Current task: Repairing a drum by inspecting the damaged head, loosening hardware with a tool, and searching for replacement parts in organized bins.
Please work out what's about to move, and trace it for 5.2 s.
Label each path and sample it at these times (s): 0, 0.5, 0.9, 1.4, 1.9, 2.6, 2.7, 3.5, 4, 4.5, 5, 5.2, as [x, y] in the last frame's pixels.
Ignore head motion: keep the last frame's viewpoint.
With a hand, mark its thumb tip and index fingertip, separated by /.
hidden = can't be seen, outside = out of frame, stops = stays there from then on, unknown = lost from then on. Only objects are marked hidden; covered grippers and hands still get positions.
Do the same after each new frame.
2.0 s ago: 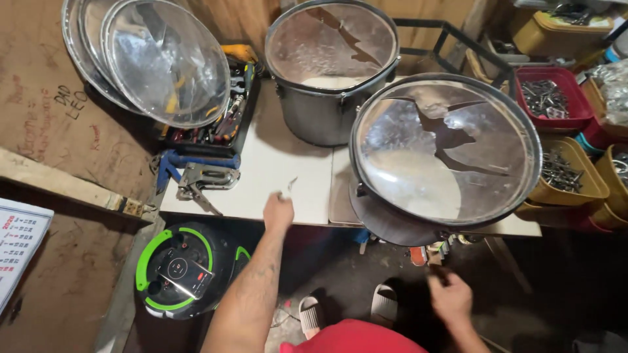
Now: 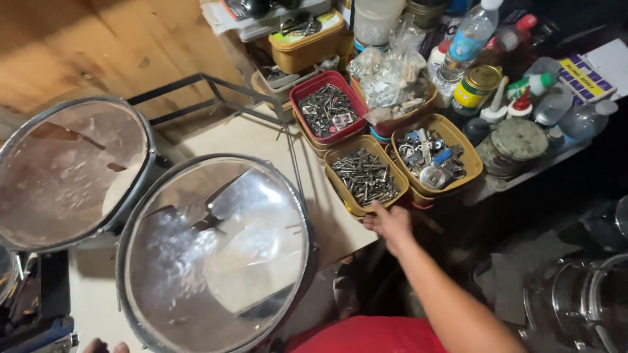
yellow tub of long screws: [365, 176] [370, 159] [371, 174] [381, 204] [384, 204] [376, 203] [384, 202] [389, 203] [389, 203] [386, 203] [392, 200] [391, 201]
right hand: [374, 200]/[379, 208] [377, 186]/[374, 208] [380, 213]/[376, 217] [384, 242]/[376, 247] [379, 241]/[377, 235] [372, 267]/[376, 260] [370, 250]/[377, 250] [389, 238]/[382, 241] [388, 249]/[381, 246] [386, 242]/[383, 251] stops

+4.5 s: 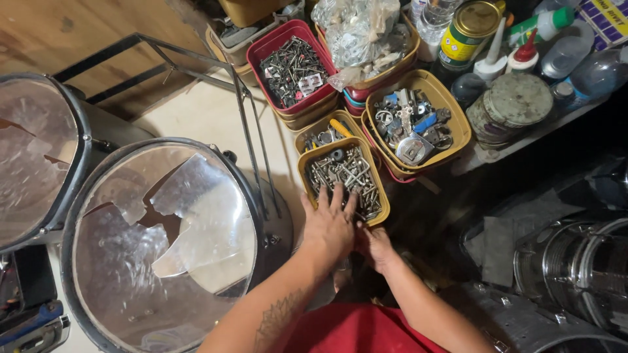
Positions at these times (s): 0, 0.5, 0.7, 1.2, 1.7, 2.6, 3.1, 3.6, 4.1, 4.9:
yellow tub of long screws: [343, 182] [346, 181] [347, 181] [342, 182] [345, 183] [346, 183] [346, 183] [346, 185] [357, 193] [353, 275]
left hand: [360, 224]/[354, 195] [353, 217]/[349, 195] [341, 193]/[340, 183] [360, 239]/[358, 214] [355, 231]/[356, 222] [333, 191]/[329, 202] [336, 203]/[334, 212] [330, 184]/[327, 194] [328, 159]/[323, 157] [319, 276]/[334, 261]
right hand: [353, 221]/[351, 229] [350, 219]/[347, 225] [352, 221]/[351, 226] [370, 218]/[367, 218] [356, 223]/[352, 217] [363, 222]/[357, 214] [368, 220]/[358, 217] [367, 222]/[360, 221] [374, 220]/[368, 205] [397, 239]/[374, 237]

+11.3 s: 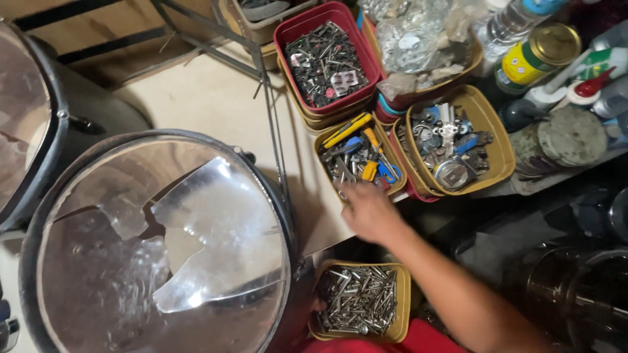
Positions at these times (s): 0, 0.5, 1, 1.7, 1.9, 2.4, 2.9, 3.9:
bunch of yellow and blue hand tools: [357, 145] [357, 145] [357, 145] [357, 145] [357, 145] [352, 157] [349, 154] [343, 157]
right hand: [346, 207]/[334, 185] [363, 179]/[379, 154] [338, 180]/[365, 155] [319, 191]/[354, 160] [325, 194]/[352, 157] [347, 198]/[350, 161] [359, 186]/[354, 142] [351, 199]/[350, 158]

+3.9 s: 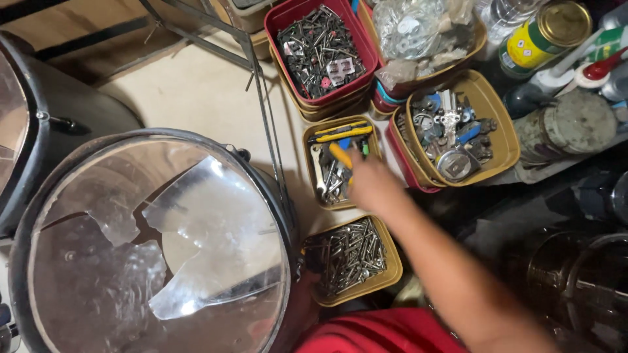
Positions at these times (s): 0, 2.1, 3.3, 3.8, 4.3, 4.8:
bunch of yellow and blue hand tools: [341, 149] [328, 157] [319, 156] stops
left hand: [322, 277]/[332, 262] [320, 306]/[328, 290] [330, 261]/[336, 251] unknown
right hand: [350, 192]/[348, 149] [319, 164]/[337, 153] [310, 178]/[339, 142] [311, 188]/[311, 161] [316, 193]/[323, 154] [317, 186]/[317, 134]

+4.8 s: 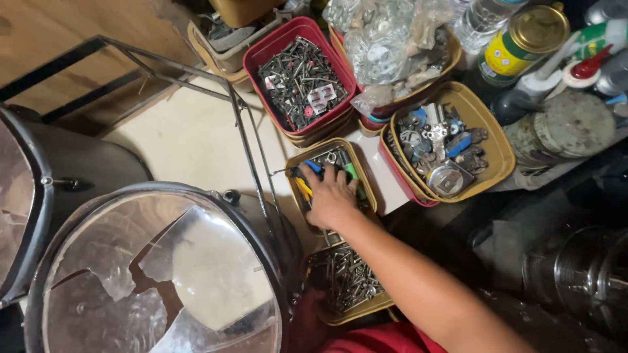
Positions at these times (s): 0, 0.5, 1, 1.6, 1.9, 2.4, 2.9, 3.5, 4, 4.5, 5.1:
yellow tub of long screws: [347, 279] [357, 276] [359, 274] [358, 275] [357, 277] [351, 283] [357, 279] [356, 278] stops
bunch of yellow and blue hand tools: [308, 182] [334, 180] [332, 175] [344, 172] [311, 194] [289, 192] [281, 186] stops
right hand: [309, 216]/[304, 164] [339, 202]/[321, 152] [330, 198]/[326, 154] [338, 180]/[333, 153] [298, 204]/[296, 188] [297, 214]/[296, 188] [359, 191]/[358, 183] [330, 203]/[345, 168] [351, 181]/[358, 160] [357, 165]/[355, 151] [331, 190]/[361, 176]

